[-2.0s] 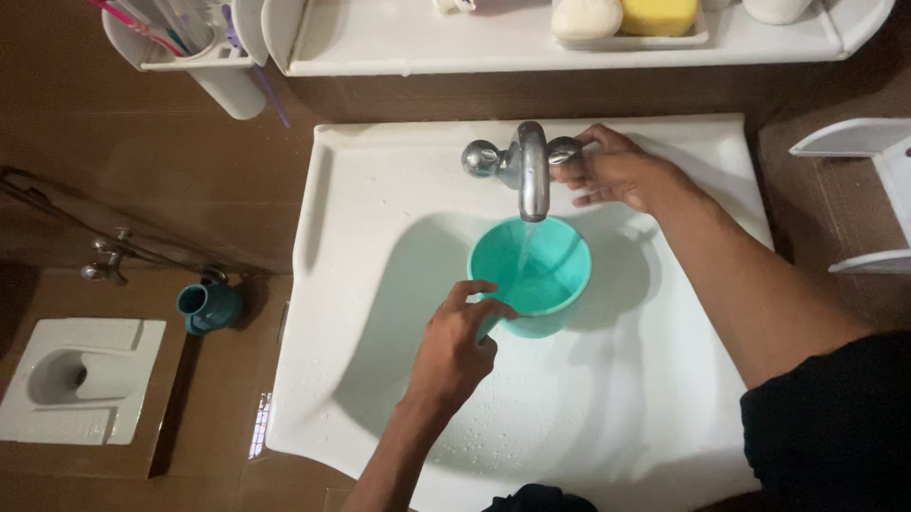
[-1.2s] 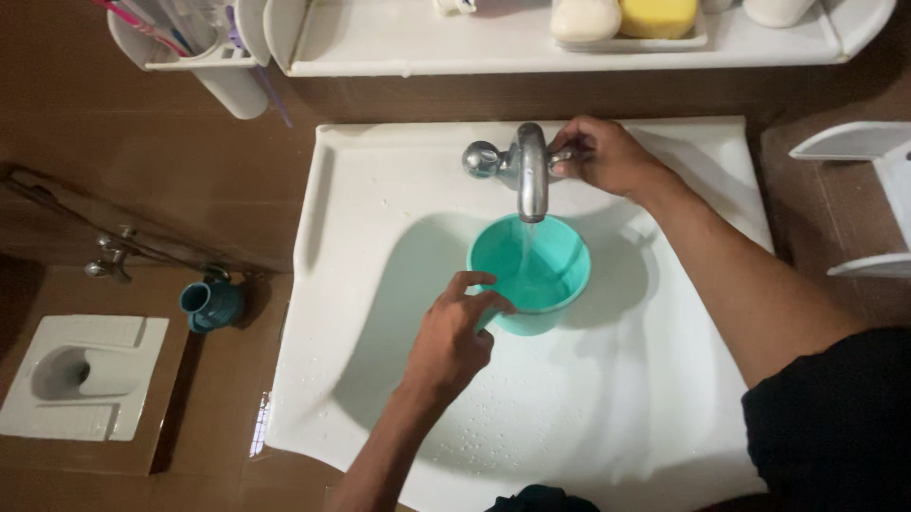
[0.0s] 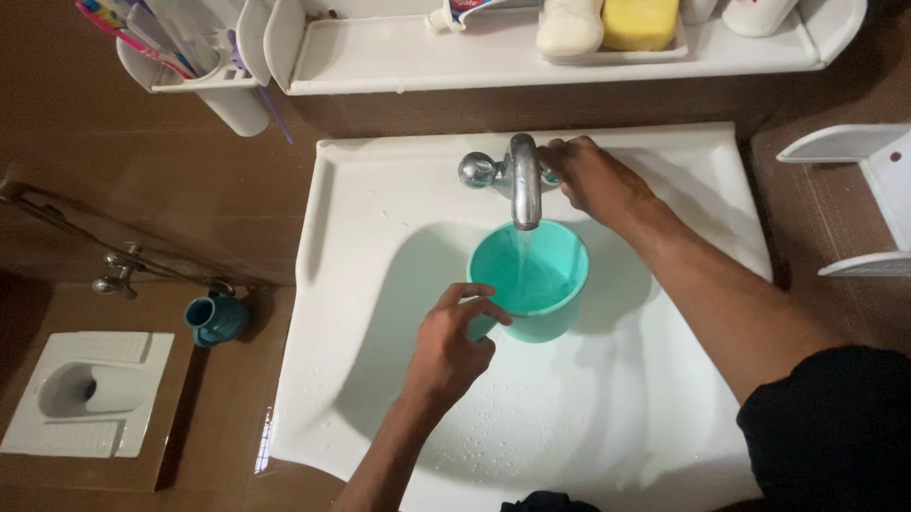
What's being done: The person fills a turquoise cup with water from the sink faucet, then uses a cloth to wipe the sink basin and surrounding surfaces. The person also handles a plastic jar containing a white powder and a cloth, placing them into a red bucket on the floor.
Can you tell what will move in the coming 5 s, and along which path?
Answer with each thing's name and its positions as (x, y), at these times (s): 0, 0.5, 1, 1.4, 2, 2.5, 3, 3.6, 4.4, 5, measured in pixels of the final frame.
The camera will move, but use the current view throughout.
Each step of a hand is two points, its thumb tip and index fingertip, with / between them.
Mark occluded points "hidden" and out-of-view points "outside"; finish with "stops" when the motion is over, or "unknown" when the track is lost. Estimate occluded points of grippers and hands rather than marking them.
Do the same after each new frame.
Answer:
turquoise plastic cup with handle: (528, 277) (529, 280) (530, 284) (531, 288) (534, 285) (542, 292) (550, 282) (548, 269) stops
round chrome faucet knob: (551, 169) (551, 172) (552, 176) (550, 180) (590, 162) stops
left hand: (477, 346)/(503, 321) (478, 347)/(504, 320) (478, 352)/(507, 331) (477, 353)/(505, 329) (481, 349)/(499, 336) (478, 346)/(503, 318) (471, 312)/(492, 280) (512, 288)/(519, 269) (541, 283)/(550, 278) (543, 278)/(546, 273)
right hand: (570, 185)/(535, 161) (560, 180)/(540, 163) (566, 184)/(540, 159) (557, 198)/(535, 156) (561, 251)/(585, 251) (583, 284)/(574, 273) (588, 293)/(583, 292) (551, 269)/(552, 274) (548, 288)/(546, 284) (547, 286)/(544, 280)

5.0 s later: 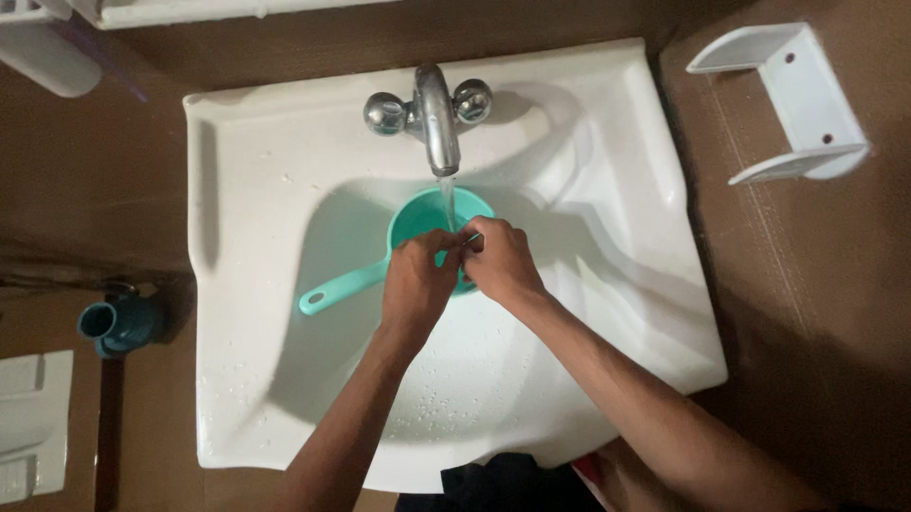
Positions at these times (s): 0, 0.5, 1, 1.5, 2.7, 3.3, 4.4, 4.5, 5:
round chrome faucet knob: (473, 101) (473, 101) (473, 101) (473, 101) (477, 138) (484, 149) (494, 148) (494, 146) (489, 151)
left hand: (456, 250)/(459, 242) (458, 246)/(461, 243) (458, 248)/(461, 247) (453, 248)/(451, 245) (452, 279)/(455, 276) (453, 286)/(452, 275) (452, 278)/(453, 270) (451, 274)/(453, 265) (451, 276)/(454, 259)
right hand: (463, 253)/(460, 245) (467, 253)/(465, 252) (465, 250)/(464, 252) (479, 230)/(475, 226) (467, 180)/(460, 138) (484, 122)/(499, 171) (485, 161)/(490, 159) (482, 170)/(493, 143) (481, 127)/(497, 165)

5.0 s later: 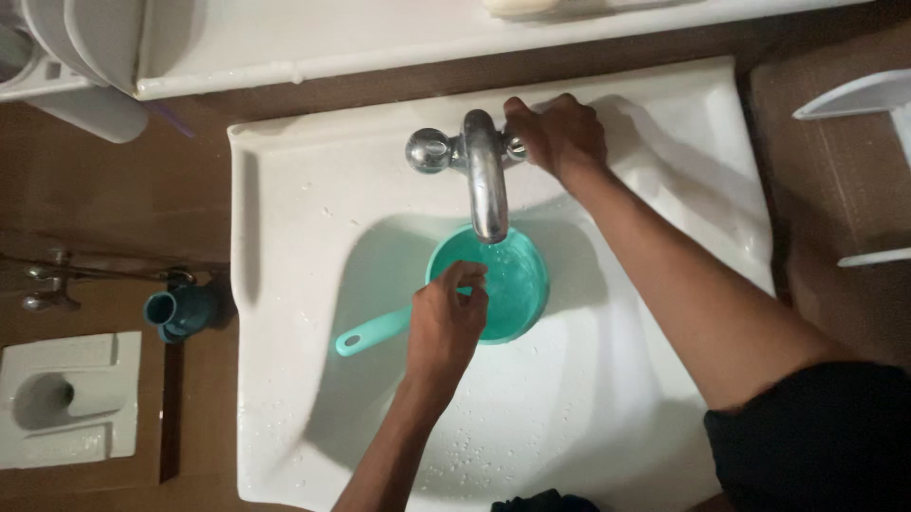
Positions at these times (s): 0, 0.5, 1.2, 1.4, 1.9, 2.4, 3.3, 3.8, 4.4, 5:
turquoise plastic cup with handle: (487, 283) (487, 283) (487, 283) (467, 320) (425, 393) outside outside outside (123, 438) (419, 331)
round chrome faucet knob: (517, 142) (507, 137) (508, 140) (372, 255) stops
left hand: (477, 287)/(480, 267) (469, 288)/(479, 267) (447, 302)/(413, 268) (434, 302)/(400, 272) (384, 330)/(379, 351) (212, 398)/(212, 407) (27, 261)/(57, 290) (32, 227)/(45, 255) (187, 274)/(183, 290) (352, 182)/(349, 224)
right hand: (511, 103)/(531, 146) (504, 159)/(507, 109) (521, 88)/(537, 143) (541, 164)/(560, 174) (506, 307)/(517, 258) (360, 364)/(337, 304) (125, 404)/(157, 252) (85, 359)/(147, 215) (256, 407)/(375, 278) (469, 312)/(595, 214)

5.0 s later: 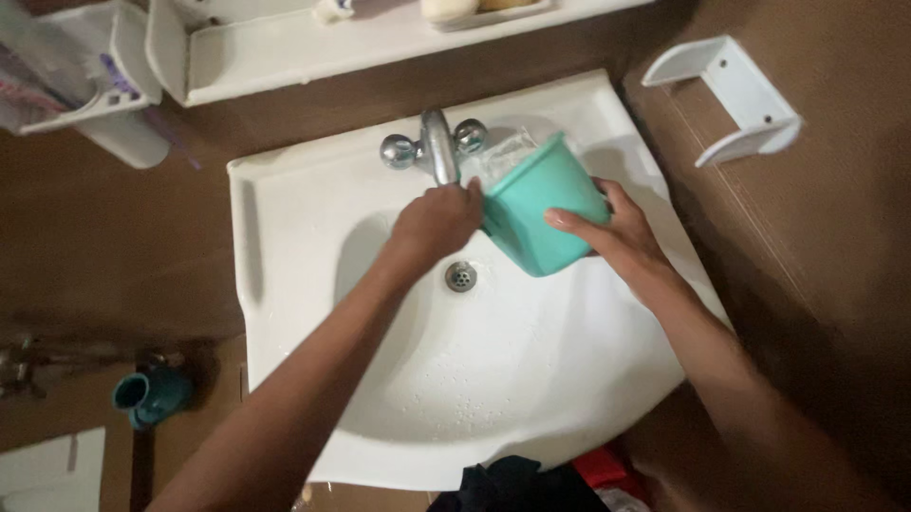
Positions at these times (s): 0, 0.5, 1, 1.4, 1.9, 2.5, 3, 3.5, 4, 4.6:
turquoise plastic cup with handle: (542, 206) (534, 198) (473, 252) (443, 343) (421, 485) (566, 443) (630, 436) (620, 335) (621, 193) (582, 287)
left hand: (477, 180)/(461, 221) (484, 213)/(478, 231) (471, 323)/(465, 328) (431, 430)/(425, 419) outside/(325, 489) (510, 481)/(499, 485) (536, 423)/(526, 424) (529, 318)/(542, 315) (561, 193)/(552, 176) (496, 302)/(512, 325)
right hand: (552, 222)/(591, 189) (590, 243)/(575, 270) (478, 310)/(471, 327) (471, 391)/(472, 403) outside outside outside (724, 393)/(659, 417) (695, 225)/(630, 264) (620, 303)/(633, 341)

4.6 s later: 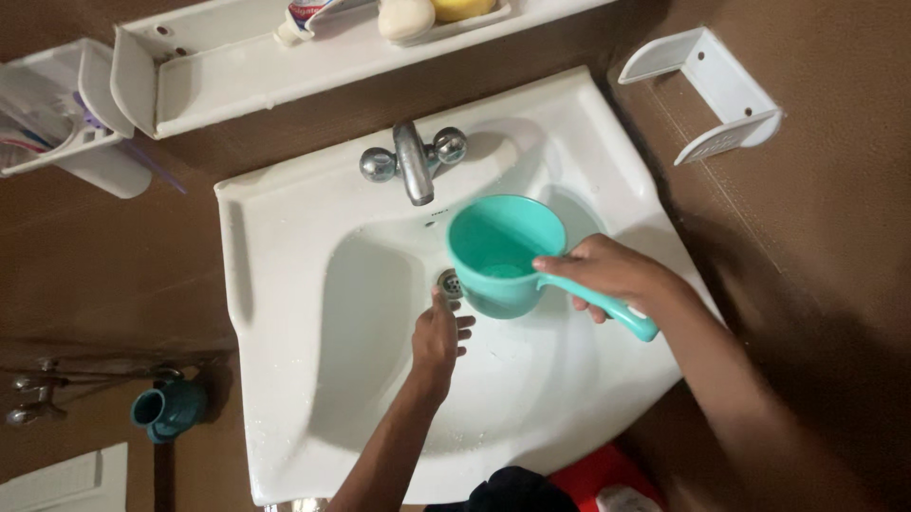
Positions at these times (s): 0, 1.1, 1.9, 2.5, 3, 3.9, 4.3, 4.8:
turquoise plastic cup with handle: (507, 255) (510, 396) hidden hidden outside outside outside outside
clear plastic jar of white powder: (626, 501) (626, 501) (626, 501) (626, 501) (626, 501) (626, 501) (626, 501) (816, 405)
blue and pink cloth: hidden hidden hidden hidden hidden hidden (892, 474) (902, 454)
left hand: (433, 286)/(461, 304) (499, 335)/(464, 303) outside/(634, 506) outside outside outside outside (742, 503)/(669, 491)
right hand: (536, 263)/(562, 294) (542, 355)/(547, 374) outside outside outside outside outside (880, 482)/(898, 387)

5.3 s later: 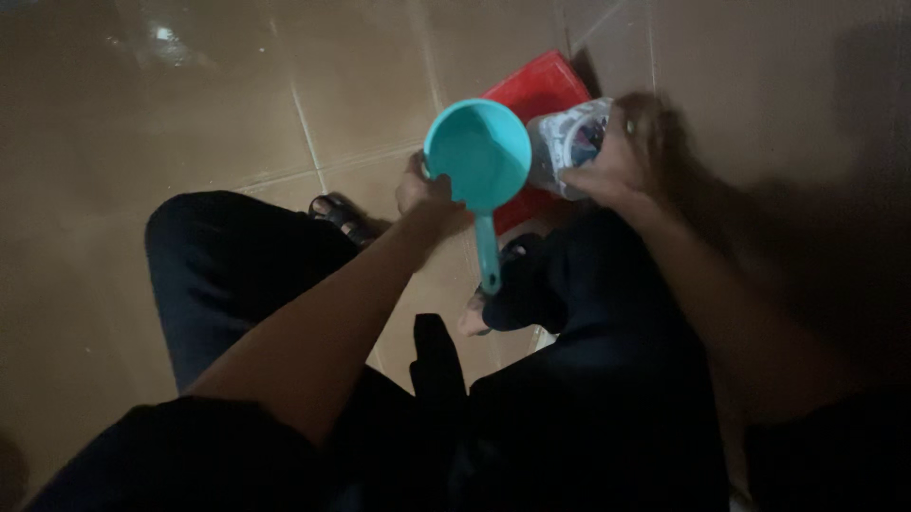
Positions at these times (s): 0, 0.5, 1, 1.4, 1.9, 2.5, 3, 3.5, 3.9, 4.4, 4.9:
turquoise plastic cup with handle: (478, 155) (479, 161) outside stops
clear plastic jar of white powder: (574, 148) (576, 110) (470, 95) hidden hidden hidden hidden hidden hidden hidden hidden
blue and pink cloth: (585, 142) (569, 108) (485, 92) (238, 162) outside hidden outside hidden hidden hidden outside
left hand: (447, 173)/(433, 148) (450, 171)/(437, 157) (407, 152)/(439, 159) (243, 179)/(338, 138) outside outside unknown
right hand: (563, 180)/(614, 101) (536, 139)/(631, 32) (464, 141)/outside (273, 246)/outside unknown

